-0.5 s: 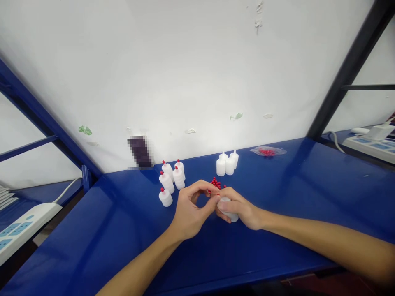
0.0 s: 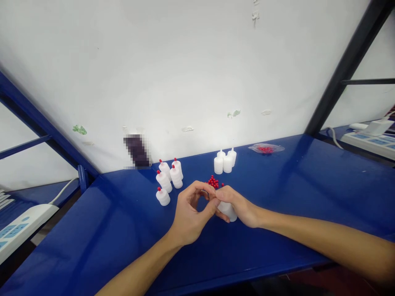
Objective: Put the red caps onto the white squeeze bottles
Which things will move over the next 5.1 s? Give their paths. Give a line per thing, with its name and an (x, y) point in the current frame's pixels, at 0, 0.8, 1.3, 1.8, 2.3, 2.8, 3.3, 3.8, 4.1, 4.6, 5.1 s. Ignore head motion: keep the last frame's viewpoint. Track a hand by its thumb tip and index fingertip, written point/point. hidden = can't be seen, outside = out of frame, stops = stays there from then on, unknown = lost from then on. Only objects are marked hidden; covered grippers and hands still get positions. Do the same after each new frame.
stack of white nozzle lids: (227, 210) (230, 208) (219, 218) (224, 193) (222, 181) (223, 195) (227, 201) (226, 191) (223, 193) (225, 187) (226, 195)
white nozzle lid: (223, 206) (153, 187) (162, 191) stops
white nozzle lid: hidden hidden hidden hidden hidden hidden (226, 199) (193, 199) (189, 197) (184, 194) (184, 194)
small red cap: hidden (147, 181) (159, 185) stops
small red cap: hidden hidden hidden hidden hidden (213, 193) (200, 194) (189, 195) (187, 193) (182, 189) (182, 189)
left hand: (221, 199)/(215, 196) (150, 181)/(150, 180) (149, 190)/(150, 189) (212, 199)/(216, 195) (214, 194)/(216, 192) (211, 196)/(212, 194) (221, 205)/(224, 207) (192, 195)/(187, 197) (200, 193)/(200, 189) (209, 199)/(212, 197) (210, 190)/(215, 187)
right hand: (214, 191)/(226, 219) (214, 219)/(224, 218) (211, 220)/(209, 224) (222, 189)/(223, 198) (222, 176)/(218, 184) (213, 194)/(220, 198) (212, 203)/(231, 208) (216, 190)/(224, 194) (221, 193)/(214, 186) (217, 185)/(225, 192) (219, 184)/(224, 201)

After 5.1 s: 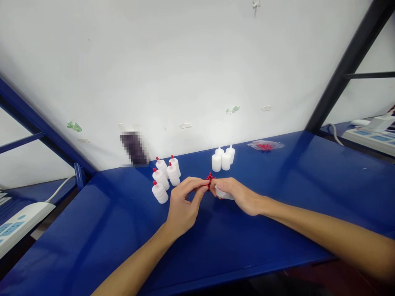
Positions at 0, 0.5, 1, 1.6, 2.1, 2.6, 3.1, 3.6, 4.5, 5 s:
stack of white nozzle lids: (223, 193) hidden hidden (223, 199) (229, 178) (227, 184) (226, 193) (224, 198) hidden hidden
white nozzle lid: hidden hidden hidden (220, 198) (157, 182) (156, 184) stops
small red cap: hidden hidden hidden (213, 195) (154, 171) (153, 176) (151, 182) stops
left hand: (206, 188)/(212, 185) (217, 198)/(220, 198) (221, 200)/(219, 199) (212, 195)/(214, 195) (154, 175)/(147, 180) (169, 185)/(168, 193) (209, 211)/(210, 208) (210, 204)/(213, 202) (214, 210)/(215, 213) (213, 208)/(217, 207)
right hand: (216, 182)/(221, 199) (212, 195)/(220, 208) (213, 197)/(224, 210) (213, 202)/(215, 205) (215, 182)/(218, 179) (227, 183)/(223, 178) (211, 199)/(218, 202) (207, 205)/(219, 212) (214, 212)/(210, 206) (213, 213)/(204, 200)

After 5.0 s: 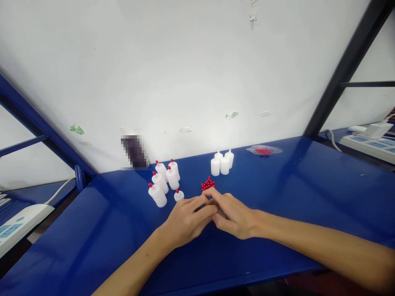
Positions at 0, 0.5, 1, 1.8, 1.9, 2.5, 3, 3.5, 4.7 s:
white nozzle lid: hidden (180, 186) (181, 192) stops
white nozzle lid: hidden hidden hidden (232, 218) (230, 213) hidden hidden (180, 187) (176, 191)
small red cap: hidden hidden hidden (205, 200) (207, 200) hidden hidden (176, 182) (175, 185)
left hand: (211, 213)/(215, 211) (175, 187)/(173, 186) (176, 189)/(173, 187) (204, 201)/(206, 198) (206, 202)/(208, 199) (215, 214)/(222, 215) (216, 218)/(222, 214) (177, 182)/(174, 182) (211, 206)/(196, 219)
right hand: (211, 218)/(203, 204) (214, 193)/(210, 190) (210, 194)/(210, 195) (206, 198)/(208, 203) (210, 202)/(210, 200) (215, 212)/(206, 205) (214, 214)/(206, 210) (219, 179)/(215, 182) (223, 153)/(218, 147)

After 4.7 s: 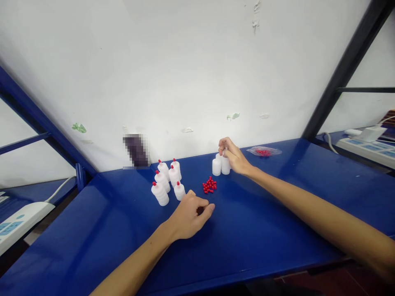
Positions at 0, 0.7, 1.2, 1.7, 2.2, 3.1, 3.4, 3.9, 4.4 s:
stack of white nozzle lids: (226, 165) (225, 168) (229, 183) (219, 188) (225, 191) (223, 207) (225, 202) (221, 199) (226, 183)
white nozzle lid: hidden hidden hidden hidden hidden (222, 205) (181, 180) (180, 185) (179, 186)
small red cap: hidden hidden hidden hidden (211, 193) (185, 180) (177, 176) (177, 178) (177, 181)
left hand: (213, 204)/(198, 217) (203, 197)/(209, 191) (204, 197)/(208, 199) (209, 206)/(212, 208) (206, 198)/(212, 195) (219, 214)/(226, 209) (178, 179)/(178, 175) (178, 179)/(178, 174) (203, 197)/(205, 188)
right hand: (224, 153)/(219, 147) (227, 159)/(221, 155) (225, 178)/(222, 177) (214, 190)/(214, 193) (213, 200)/(216, 195) (210, 214)/(226, 216) (215, 192)/(220, 204) (211, 203)/(213, 207) (220, 184)/(220, 184)

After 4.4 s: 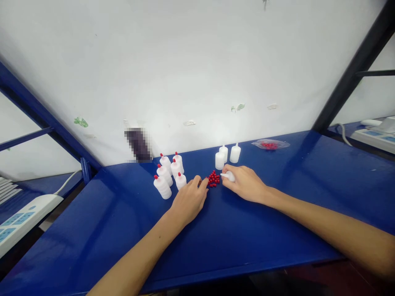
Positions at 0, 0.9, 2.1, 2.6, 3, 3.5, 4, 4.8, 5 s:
stack of white nozzle lids: (230, 176) (226, 186) (232, 178) (230, 177) (230, 180) (227, 188) hidden hidden hidden
white nozzle lid: hidden (222, 185) (180, 171) (181, 174) stops
white nozzle lid: hidden hidden hidden hidden hidden hidden (226, 196) (229, 203) (196, 216)
small red cap: hidden (215, 183) (175, 167) (178, 169) stops
small red cap: hidden hidden hidden hidden hidden hidden (220, 195) (196, 211) (190, 215)
left hand: (206, 190)/(208, 181) (213, 186)/(214, 185) (174, 169)/(174, 165) (176, 171)/(178, 168) (211, 189)/(211, 187) (212, 190)/(214, 189) (217, 198)/(223, 197) (222, 206)/(225, 206) (193, 215)/(190, 220)
right hand: (224, 178)/(224, 177) (217, 189)/(220, 189) (221, 174)/(226, 184) (221, 174)/(227, 183) (222, 181)/(230, 185) (226, 190)/(229, 191) (220, 197)/(228, 199) (217, 207)/(221, 207) (220, 190)/(219, 185)

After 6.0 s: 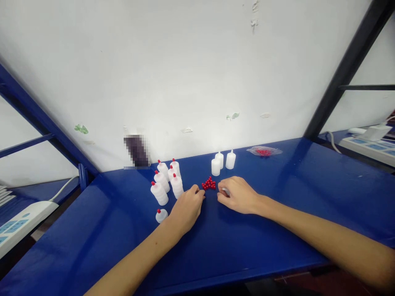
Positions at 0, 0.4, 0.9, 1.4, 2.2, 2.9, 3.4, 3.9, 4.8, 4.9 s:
white nozzle lid: hidden hidden (226, 201) (228, 205) (155, 212) (161, 211) stops
white nozzle lid: hidden hidden hidden hidden (228, 193) (230, 185) (231, 181) (230, 200) stops
small red cap: hidden hidden hidden hidden (146, 210) (158, 206) stops
left hand: (202, 195)/(205, 198) (202, 195)/(208, 191) (220, 201)/(224, 201) (218, 207)/(224, 206) (149, 215)/(148, 211) (206, 205)/(210, 198) (205, 190)/(207, 190) (225, 200)/(227, 197) (223, 197)/(221, 196) (223, 198)/(222, 197)
right hand: (221, 193)/(228, 199) (220, 196)/(220, 203) (222, 207)/(230, 209) (217, 206)/(228, 213) (220, 197)/(222, 202) (229, 178)/(226, 178) (227, 185)/(226, 189) (223, 205)/(228, 208) (220, 189)/(219, 199) (218, 192)/(218, 199)

